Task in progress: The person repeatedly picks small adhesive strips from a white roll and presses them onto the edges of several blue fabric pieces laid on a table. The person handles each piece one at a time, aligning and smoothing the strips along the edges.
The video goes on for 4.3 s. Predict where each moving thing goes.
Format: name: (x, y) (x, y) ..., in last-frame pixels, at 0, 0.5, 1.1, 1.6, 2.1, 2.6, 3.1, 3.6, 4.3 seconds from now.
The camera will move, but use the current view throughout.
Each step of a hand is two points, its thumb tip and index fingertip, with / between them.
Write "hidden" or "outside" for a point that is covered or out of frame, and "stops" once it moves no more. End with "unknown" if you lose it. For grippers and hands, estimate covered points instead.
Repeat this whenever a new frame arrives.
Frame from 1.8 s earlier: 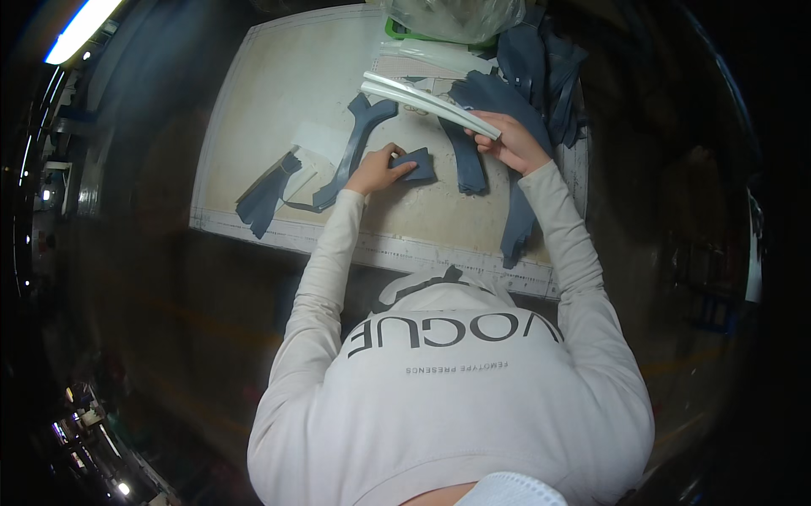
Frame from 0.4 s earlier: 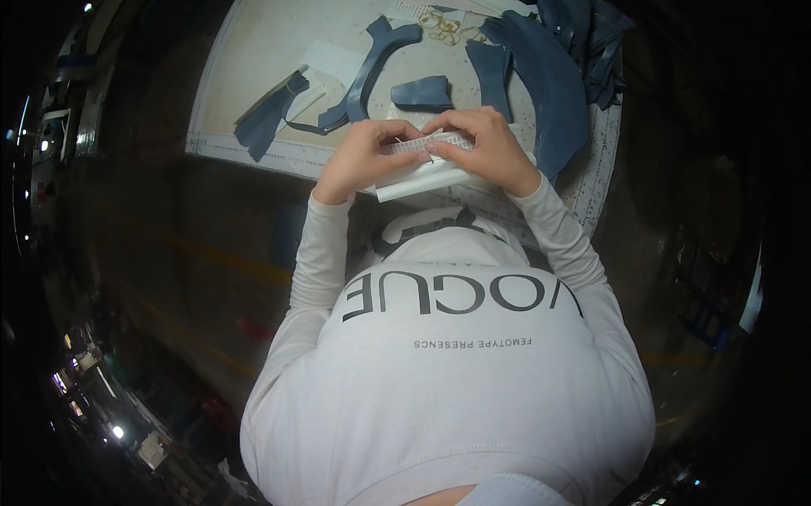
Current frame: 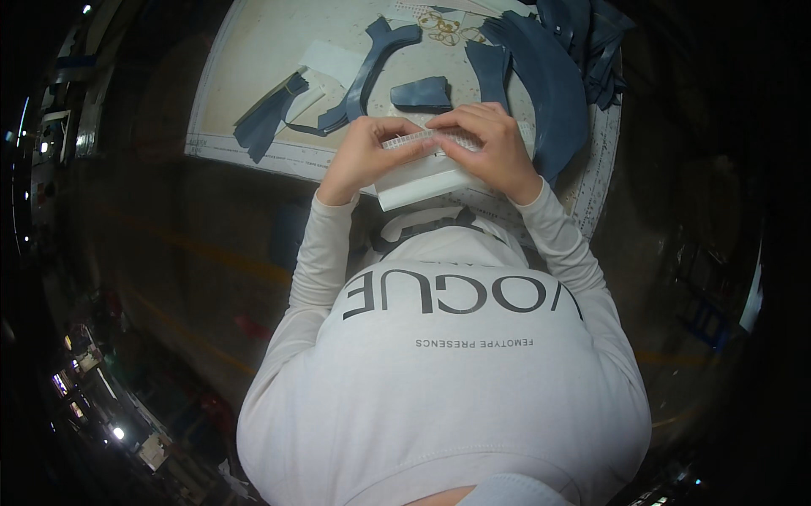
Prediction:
thin white adhesive strip: hidden hidden hidden hidden (426, 132) (418, 144) (452, 84) (444, 86) (455, 89)
left hand: (429, 146)/(425, 142) (418, 134)/(423, 138) (411, 137)/(411, 141) (412, 138)/(415, 142) (413, 142)/(419, 146) (412, 154)/(417, 152) (417, 104)/(420, 89) (427, 111)/(429, 81) (427, 108)/(435, 75)
right hand: (439, 141)/(436, 127) (439, 138)/(440, 130) (447, 127)/(437, 96) (441, 131)/(438, 87) (435, 134)/(433, 83) (421, 146)/(402, 106) (452, 88)/(456, 83) (445, 90)/(447, 88) (452, 92)/(454, 88)

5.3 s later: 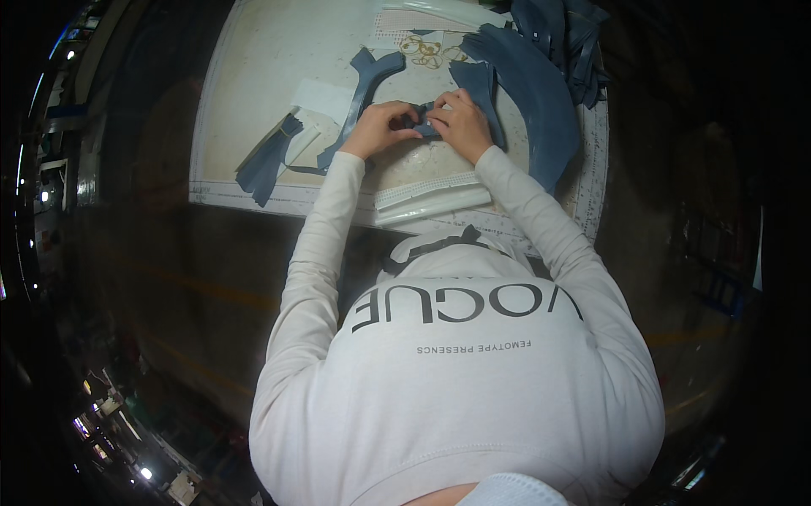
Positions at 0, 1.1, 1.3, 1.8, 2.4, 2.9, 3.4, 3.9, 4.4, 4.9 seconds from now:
thin white adhesive strip: (433, 115) (445, 106) (433, 113) (444, 100) (440, 108) (429, 119) hidden hidden hidden hidden
right hand: (433, 124)/(432, 118) (442, 105)/(440, 93) (428, 120)/(429, 108) (438, 109)/(435, 94) (439, 110)/(435, 92) (433, 124)/(428, 113) (435, 118)/(419, 65) (442, 110)/(426, 59) (438, 108)/(420, 68) (444, 109)/(435, 78)

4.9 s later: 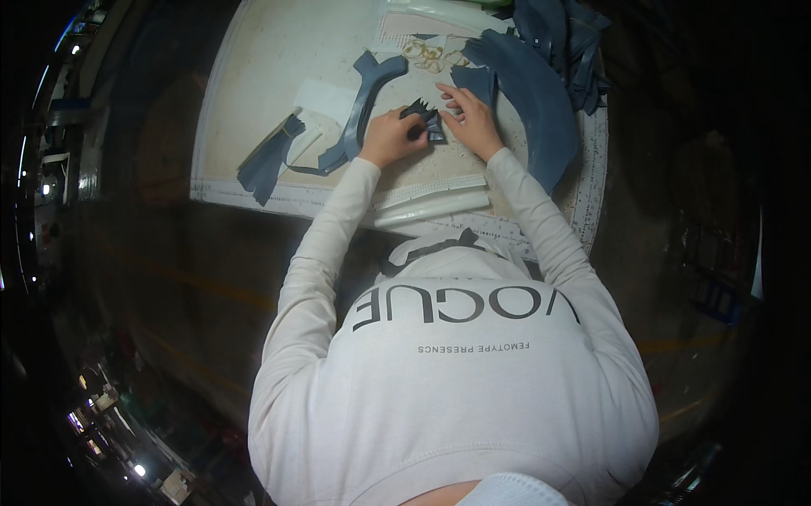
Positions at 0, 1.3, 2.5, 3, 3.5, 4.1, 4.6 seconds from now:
white curled sticker sheet: (431, 201) (422, 195) (434, 192) (435, 192) (432, 195) (425, 208) (422, 219)
stack of small blue fabric pieces: (423, 125) (408, 132) stops
thin white adhesive strip: hidden hidden hidden hidden (398, 172) (393, 177) (389, 189)
left hand: (425, 136)/(418, 126) (387, 179)/(388, 177) (390, 164)/(397, 164) (386, 164)/(392, 170) (389, 164)/(393, 171) (385, 167)/(395, 171) (381, 178)/(393, 182)
right hand: (445, 113)/(437, 82) (410, 164)/(406, 160) (410, 161)/(415, 156) (404, 162)/(390, 135) (408, 165)/(404, 130) (400, 167)/(376, 147) (387, 178)/(352, 167)

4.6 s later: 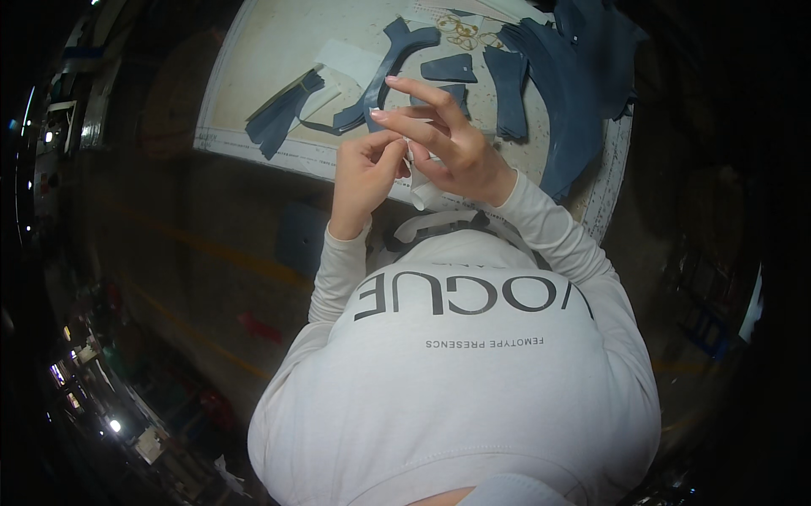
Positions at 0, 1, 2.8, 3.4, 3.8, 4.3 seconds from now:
white curled sticker sheet: (437, 190) (454, 174) stops
thin white adhesive strip: (411, 152) (455, 87) (466, 90) (465, 85) (455, 94) (456, 97)
left hand: (401, 141)/(413, 147) (446, 113)/(449, 91) (443, 108)/(441, 92) (441, 112)/(438, 98) (446, 115)/(442, 95) (439, 105)/(441, 95)
right hand: (410, 140)/(379, 120) (456, 100)/(459, 98) (466, 101)/(463, 86) (471, 93)/(466, 80) (461, 99)/(456, 89) (455, 101)/(455, 92)

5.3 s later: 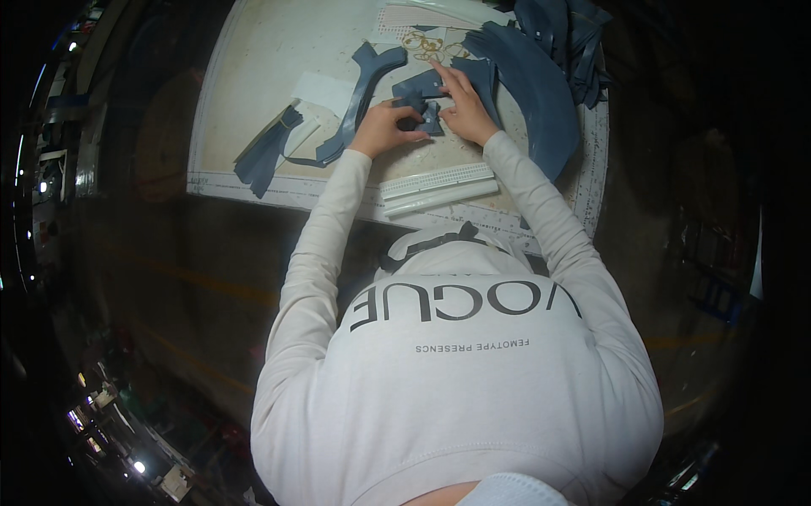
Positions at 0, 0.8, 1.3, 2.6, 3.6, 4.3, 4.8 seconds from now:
white curled sticker sheet: (440, 190) (440, 190) (440, 190) (440, 190) (415, 183) (407, 190) (405, 189)
left hand: (422, 135)/(417, 119) (422, 135)/(418, 118) (421, 132)/(418, 117) (359, 116)/(361, 108) (432, 170)/(426, 158) (420, 161)/(419, 163) (419, 163)/(414, 170)
right hand: (444, 113)/(431, 63) (433, 120)/(396, 85) (433, 115)/(413, 74) (422, 80)/(426, 43) (445, 164)/(439, 151) (447, 151)/(446, 142) (447, 152)/(441, 139)

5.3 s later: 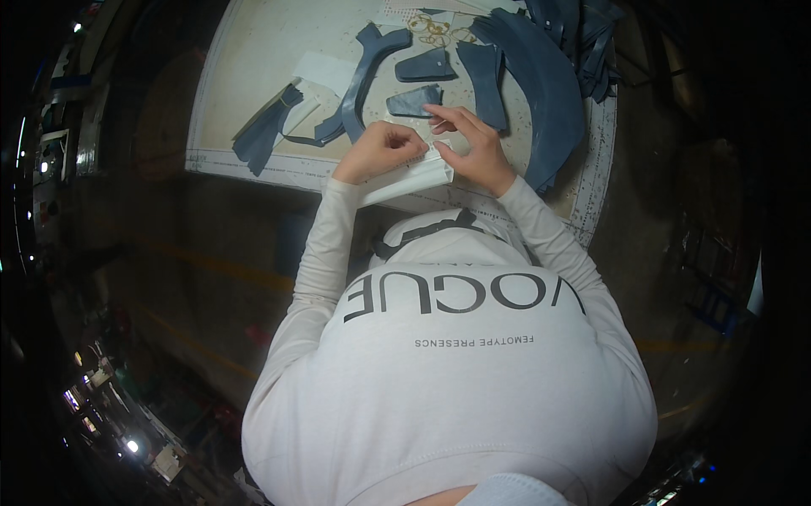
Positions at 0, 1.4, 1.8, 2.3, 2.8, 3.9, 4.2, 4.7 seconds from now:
thin white adhesive strip: hidden (436, 135) (432, 85) stops
left hand: (421, 149)/(418, 155) (427, 160)/(428, 163) (422, 118)/(423, 96) (417, 110)/(420, 91) (422, 116)/(420, 95) (422, 118)/(419, 103) (423, 109)/(421, 94) (420, 110)/(422, 96)
right hand: (442, 141)/(427, 109) (439, 139)/(433, 96) (438, 103)/(442, 100) (443, 94)/(444, 92) (443, 92)/(437, 79) (440, 93)/(430, 63) (440, 98)/(426, 63) (437, 98)/(430, 72)

